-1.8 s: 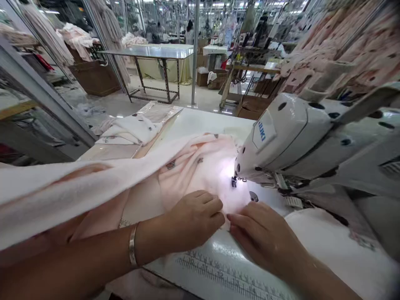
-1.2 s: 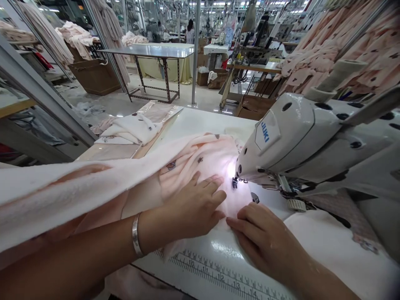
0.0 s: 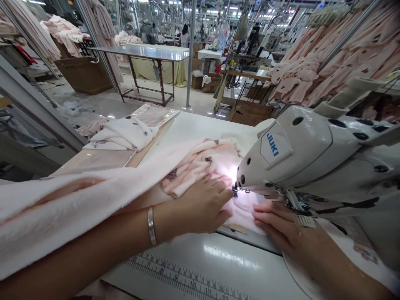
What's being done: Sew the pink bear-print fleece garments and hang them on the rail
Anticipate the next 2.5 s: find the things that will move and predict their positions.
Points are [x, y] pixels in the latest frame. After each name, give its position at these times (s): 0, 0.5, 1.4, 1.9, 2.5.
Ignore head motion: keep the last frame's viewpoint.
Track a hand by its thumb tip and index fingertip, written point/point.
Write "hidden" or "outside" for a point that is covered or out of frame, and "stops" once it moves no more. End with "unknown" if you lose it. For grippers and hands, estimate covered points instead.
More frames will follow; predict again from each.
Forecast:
left hand: [230, 207]/[230, 200] [231, 202]/[230, 194] [229, 202]/[229, 197] [230, 208]/[230, 201] [229, 206]/[226, 212]

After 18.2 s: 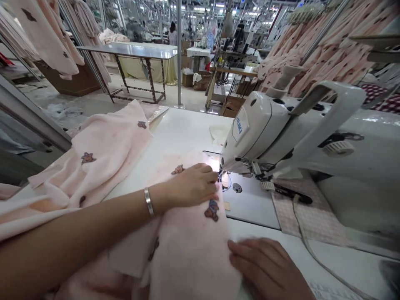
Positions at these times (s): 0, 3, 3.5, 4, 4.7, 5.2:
pink bear-print fleece garment piece: [188, 229] hidden [174, 216] [173, 223] [170, 228] [176, 227]

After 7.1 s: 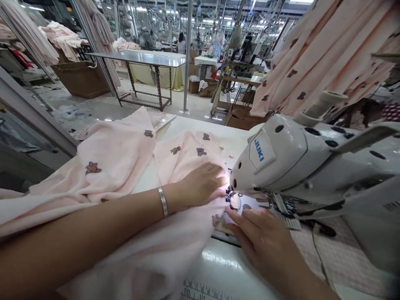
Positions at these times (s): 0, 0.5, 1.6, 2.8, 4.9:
pink bear-print fleece garment piece: [178, 212] [160, 243] [156, 208] [153, 207] [176, 241]
left hand: [226, 192]/[223, 183] [213, 283]/[217, 286] [223, 230]/[221, 231] [218, 239]/[216, 241] unknown
right hand: [234, 223]/[225, 209] [131, 222]/[128, 192] [249, 291]/[254, 279] [248, 223]/[243, 224] [244, 215]/[252, 223]

